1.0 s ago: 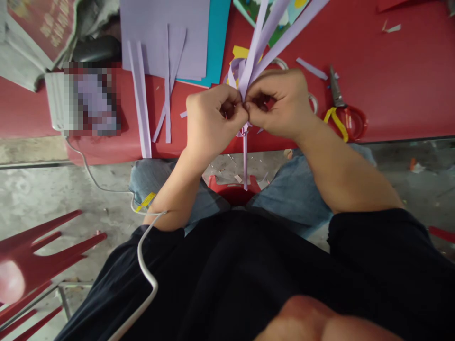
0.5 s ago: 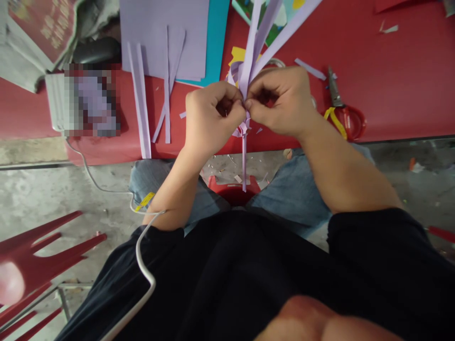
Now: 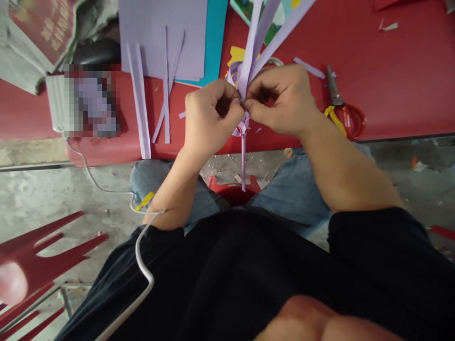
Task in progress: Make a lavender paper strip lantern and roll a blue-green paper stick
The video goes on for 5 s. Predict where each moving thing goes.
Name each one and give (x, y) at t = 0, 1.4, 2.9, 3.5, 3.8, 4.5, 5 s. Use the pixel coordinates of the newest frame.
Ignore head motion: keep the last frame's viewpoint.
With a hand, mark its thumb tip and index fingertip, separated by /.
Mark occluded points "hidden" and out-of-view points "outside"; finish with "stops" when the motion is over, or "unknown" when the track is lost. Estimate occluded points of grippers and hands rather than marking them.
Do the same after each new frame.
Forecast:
lavender paper strip lantern: (245, 76) (239, 102) stops
left hand: (242, 100)/(233, 110) (181, 88)/(191, 86) (216, 140)/(217, 139) (217, 138)/(222, 135) (224, 146)/(225, 134) (223, 139)/(221, 142) (227, 133)/(223, 128)

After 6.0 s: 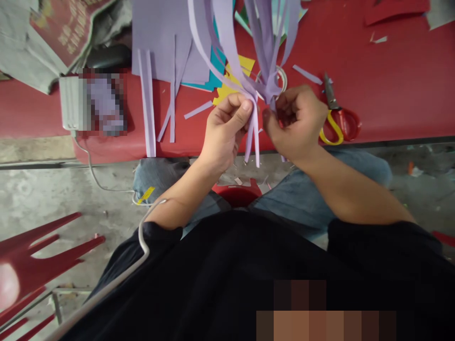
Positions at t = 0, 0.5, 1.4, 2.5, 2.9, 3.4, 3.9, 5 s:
lavender paper strip lantern: (247, 49) (240, 49) (233, 56) (228, 58) (220, 60) (221, 52) (195, 48) (175, 76)
left hand: (253, 98)/(246, 108) (256, 103)/(250, 114) (265, 111)/(256, 118) (261, 109)/(253, 118) (261, 111)/(259, 114) (257, 116)/(261, 112) (243, 127)/(260, 108) (280, 136)/(256, 152)
right hand: (266, 109)/(272, 108) (264, 115)/(270, 113) (261, 117)/(270, 117) (264, 117)/(273, 118) (256, 133)/(270, 121) (259, 131)/(268, 120) (255, 130)/(254, 129) (247, 154)/(254, 152)

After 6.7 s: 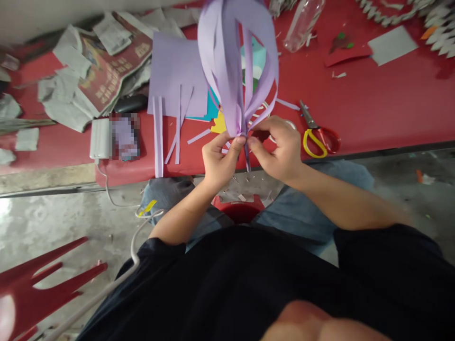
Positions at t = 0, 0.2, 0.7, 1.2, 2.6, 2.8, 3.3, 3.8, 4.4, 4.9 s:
lavender paper strip lantern: (237, 71) (261, 68) (278, 77) (278, 59) (256, 67) (241, 71) (227, 82) (224, 97) (218, 92) (208, 92)
left hand: (243, 137)/(245, 135) (243, 138)/(245, 132) (244, 143)/(239, 140) (246, 141)/(233, 139) (240, 134)/(230, 133) (230, 129)/(225, 139) (234, 132)/(226, 120) (242, 144)/(225, 118) (239, 137)/(217, 111) (236, 135)/(210, 106)
right hand: (250, 140)/(248, 134) (253, 136)/(249, 137) (253, 138)/(246, 142) (251, 141)/(256, 138) (243, 132)/(244, 129) (245, 143)/(244, 138) (242, 147)/(246, 139) (240, 152)/(246, 137) stops

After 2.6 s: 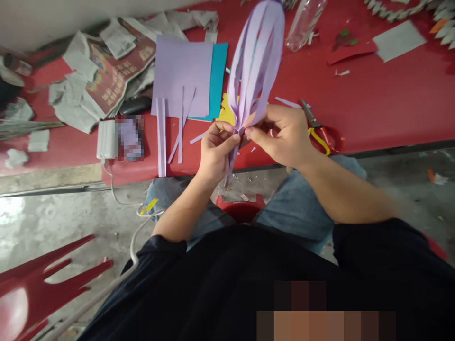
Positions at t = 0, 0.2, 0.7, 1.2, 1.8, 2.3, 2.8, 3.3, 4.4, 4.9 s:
lavender paper strip lantern: (255, 68) (240, 72) (226, 83) (224, 98) (218, 92) (208, 93) (205, 92) (206, 92) (204, 91) (227, 85)
left hand: (240, 133)/(231, 132) (230, 129)/(226, 139) (234, 132)/(226, 120) (242, 143)/(226, 118) (239, 137)/(217, 111) (237, 134)/(211, 106) (237, 133)/(200, 101) (234, 136)/(200, 104) (232, 137)/(211, 109) (233, 124)/(231, 121)
right hand: (243, 132)/(244, 129) (245, 142)/(244, 138) (242, 146)/(246, 138) (240, 151)/(246, 137) (244, 147)/(245, 140) (243, 150)/(248, 139) (241, 147)/(247, 141) (242, 145)/(247, 138) (251, 141)/(252, 134) (247, 133)/(255, 136)

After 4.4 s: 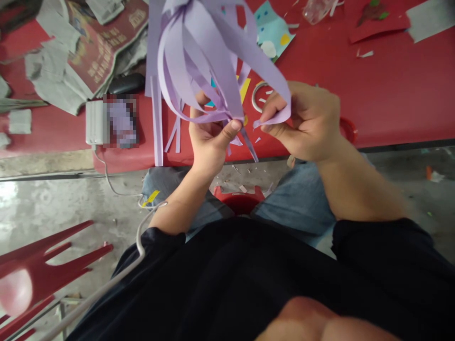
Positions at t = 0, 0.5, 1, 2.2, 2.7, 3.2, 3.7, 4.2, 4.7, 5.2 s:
lavender paper strip lantern: (208, 63) (237, 56) (240, 62) (197, 60) (218, 62) (230, 66) (243, 59) (242, 63) (241, 69) (238, 66)
left hand: (239, 124)/(215, 89) (240, 109)/(237, 105) (231, 103)/(247, 116) (246, 117)/(226, 107) (239, 125)/(233, 114) (245, 137)/(236, 112) (234, 123)/(231, 107) (238, 124)/(233, 116) (241, 123)/(234, 111) (244, 123)/(231, 108)
right hand: (262, 130)/(261, 122) (260, 118)/(267, 123) (256, 112)/(259, 118) (264, 122)/(283, 103) (251, 121)/(272, 96) (252, 122)/(265, 123) (251, 126)/(258, 131) (242, 132)/(253, 133) (247, 126)/(250, 130) (239, 127)/(251, 131)

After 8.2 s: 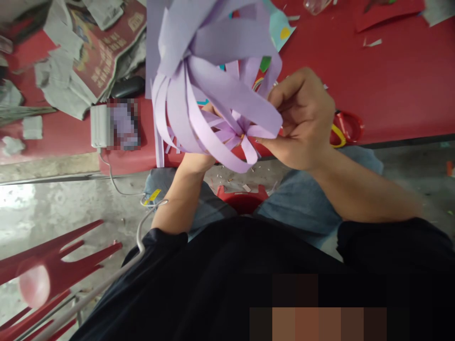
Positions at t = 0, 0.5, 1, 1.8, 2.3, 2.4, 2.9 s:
lavender paper strip lantern: (212, 83) (213, 72) (214, 65) (232, 43) (227, 38) (212, 37) (193, 39)
left hand: (240, 134)/(220, 129) (236, 138)/(226, 119) (238, 140)/(227, 113) (238, 127)/(242, 120) (227, 111)/(234, 116) (223, 109)/(234, 113) (220, 106)/(234, 103)
right hand: (244, 132)/(263, 114) (244, 128)/(250, 122) (241, 134)/(238, 127) (238, 121)/(245, 120) (233, 121)/(247, 117) (230, 127)/(242, 121) (225, 135)/(233, 130)

